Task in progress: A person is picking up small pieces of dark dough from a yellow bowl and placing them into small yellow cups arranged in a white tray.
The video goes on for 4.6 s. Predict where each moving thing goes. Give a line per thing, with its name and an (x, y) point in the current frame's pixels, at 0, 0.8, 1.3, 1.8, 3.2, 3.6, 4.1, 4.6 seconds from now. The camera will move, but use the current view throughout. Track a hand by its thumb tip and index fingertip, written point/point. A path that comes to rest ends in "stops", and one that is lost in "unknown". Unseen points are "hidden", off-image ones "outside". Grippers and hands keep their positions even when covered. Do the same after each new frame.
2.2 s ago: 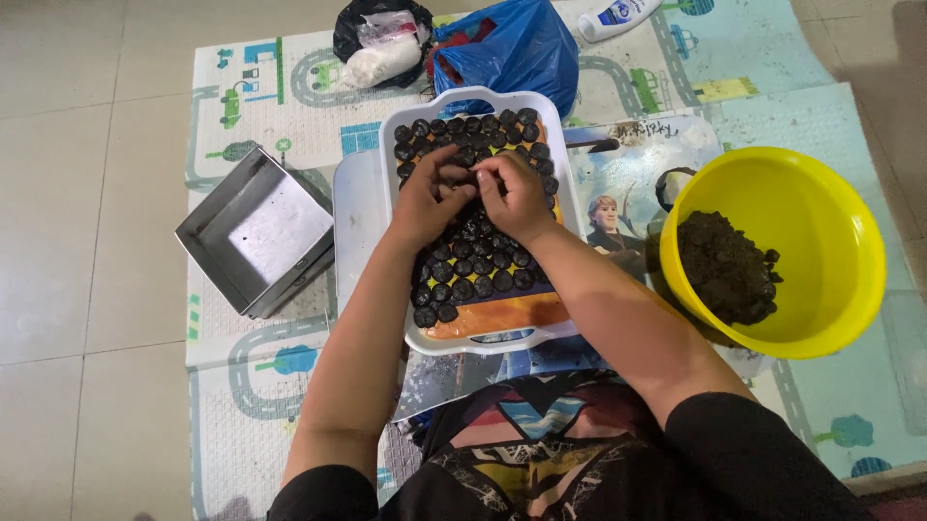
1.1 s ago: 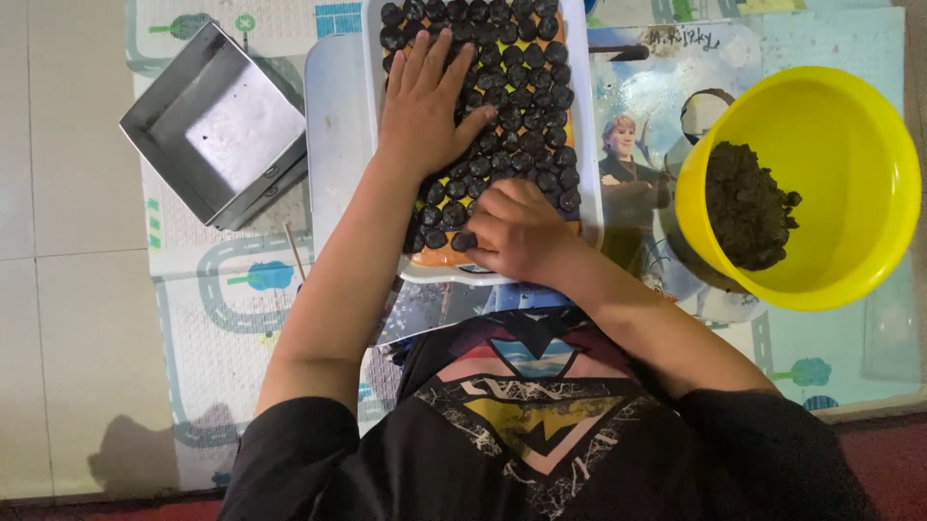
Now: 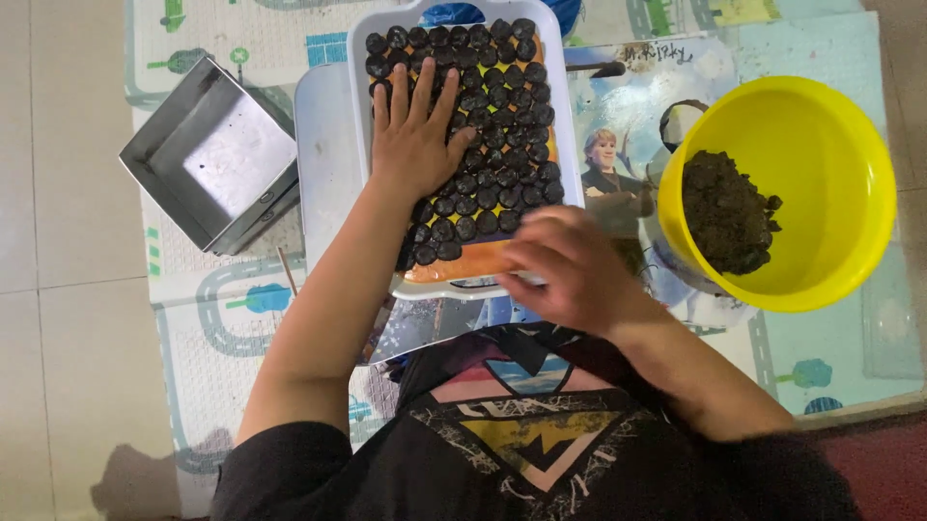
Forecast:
white tray of dark dough rounds: (463, 145) (463, 145) (463, 145) (463, 145) (449, 142) (451, 144) (456, 169) (450, 171)
small dark dough piece: hidden hidden hidden hidden hidden hidden (734, 166) (612, 167)
left hand: (471, 130)/(448, 72) (477, 127)/(435, 70) (488, 140)/(486, 92) (527, 165)/(506, 96) (420, 187)/(363, 131) (417, 190)/(380, 145) (427, 211)/(387, 164) (402, 184)/(419, 148)
right hand: (498, 268)/(507, 256) (738, 235)/(741, 195) (740, 231)/(728, 206) (737, 216)/(729, 191) (744, 211)/(732, 189) (741, 232)/(725, 215) (735, 190)/(736, 156) (430, 184)/(414, 166)

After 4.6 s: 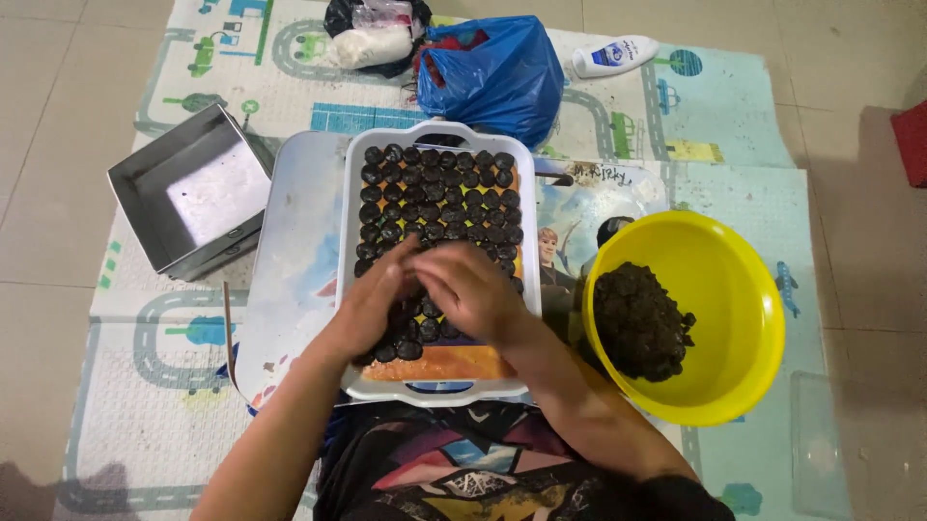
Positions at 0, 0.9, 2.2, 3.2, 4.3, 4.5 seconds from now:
small dark dough piece: (585, 295) (442, 260) (444, 272) (448, 282) stops
left hand: (396, 270)/(417, 238) (426, 252)/(437, 267) (427, 260)/(438, 265) (435, 279)/(437, 283) (434, 276)/(440, 276) (434, 272)/(439, 271)
right hand: (423, 278)/(411, 261) (423, 277)/(422, 240) (418, 281)/(412, 247) (430, 281)/(416, 254) stops

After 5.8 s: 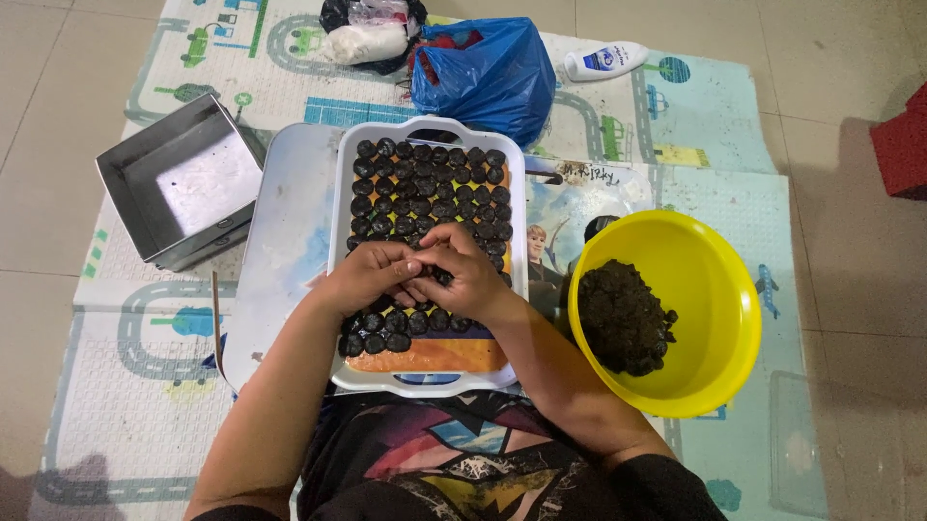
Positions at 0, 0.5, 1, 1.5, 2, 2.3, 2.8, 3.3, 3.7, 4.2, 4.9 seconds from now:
small dark dough piece: (437, 274) (436, 271) (423, 252) (438, 264) (437, 259) (440, 259) (425, 254) (425, 252) (422, 255) (424, 256) (429, 267)
left hand: (419, 262)/(422, 274) (414, 259)/(425, 259) (414, 253)/(426, 262) (417, 250)/(425, 264) (417, 251)/(424, 261) (416, 253)/(426, 250) (417, 256)/(423, 238) (416, 253)/(420, 239) (410, 249)/(414, 246) (412, 251)/(417, 250) (421, 261)/(421, 268)
right hand: (410, 278)/(411, 260) (408, 273)/(404, 244) (429, 253)/(413, 229) (411, 271)/(410, 241) (415, 267)/(415, 233) (422, 260)/(421, 235) (430, 250)/(424, 240) (429, 252)/(425, 245) (421, 261)/(421, 244) (420, 262)/(415, 241) (413, 277)/(408, 242)

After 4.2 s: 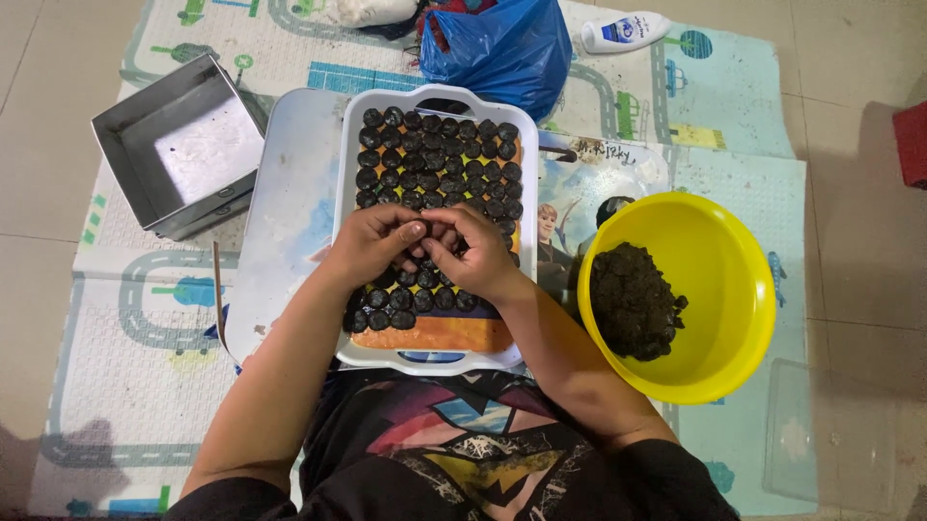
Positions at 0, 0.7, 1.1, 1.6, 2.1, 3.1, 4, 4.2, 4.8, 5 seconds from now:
small dark dough piece: (430, 232) (435, 243) (436, 233) (439, 215) (441, 223) stops
left hand: (418, 226)/(423, 225) (426, 236)/(426, 244) (419, 223)/(424, 226) (418, 223)/(426, 205) (421, 226)/(427, 201) (424, 234)/(423, 222) (423, 229)/(426, 219) (417, 220)/(424, 217) (419, 225)/(423, 219) (424, 230)/(426, 212)
right hand: (426, 237)/(421, 215) (418, 253)/(414, 216) (422, 244)/(422, 210) (440, 222)/(442, 196) (431, 229)/(436, 219) (441, 221)/(431, 206) (436, 223)/(431, 209) (434, 233)/(435, 204) (437, 224)/(432, 215) (440, 224)/(439, 211)

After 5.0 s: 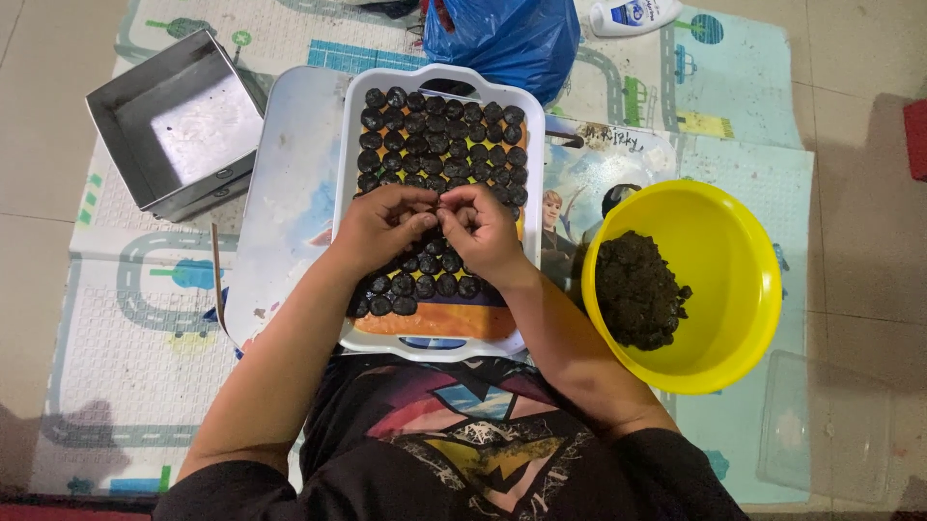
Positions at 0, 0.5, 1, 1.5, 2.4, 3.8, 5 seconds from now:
left hand: (426, 217)/(428, 198) (423, 210)/(426, 204) (424, 212)/(428, 211) (417, 207)/(418, 202) (422, 209)/(425, 204) (429, 221)/(431, 206) (406, 206)/(427, 183)

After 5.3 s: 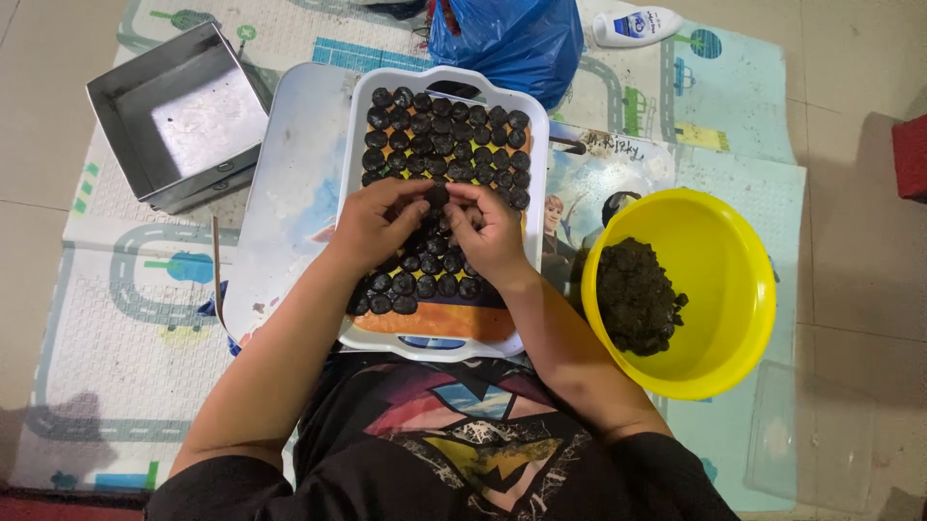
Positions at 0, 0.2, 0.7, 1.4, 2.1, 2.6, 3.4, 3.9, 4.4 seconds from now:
small dark dough piece: (436, 195) (436, 195) (436, 197) (428, 287) (429, 303) (429, 303) (437, 297) stops
left hand: (420, 207)/(428, 183) (422, 206)/(428, 184) (418, 208)/(426, 188) (409, 192)/(417, 172) (416, 195)/(421, 172) (414, 193)/(422, 180) (419, 196)/(425, 183) stops
right hand: (450, 205)/(449, 186) (453, 207)/(447, 191) (451, 207)/(446, 192) (438, 289)/(429, 274) (436, 310)/(429, 289) (427, 311)/(432, 299) (648, 280)/(680, 241) (625, 315)/(640, 285) (635, 321)/(651, 293)

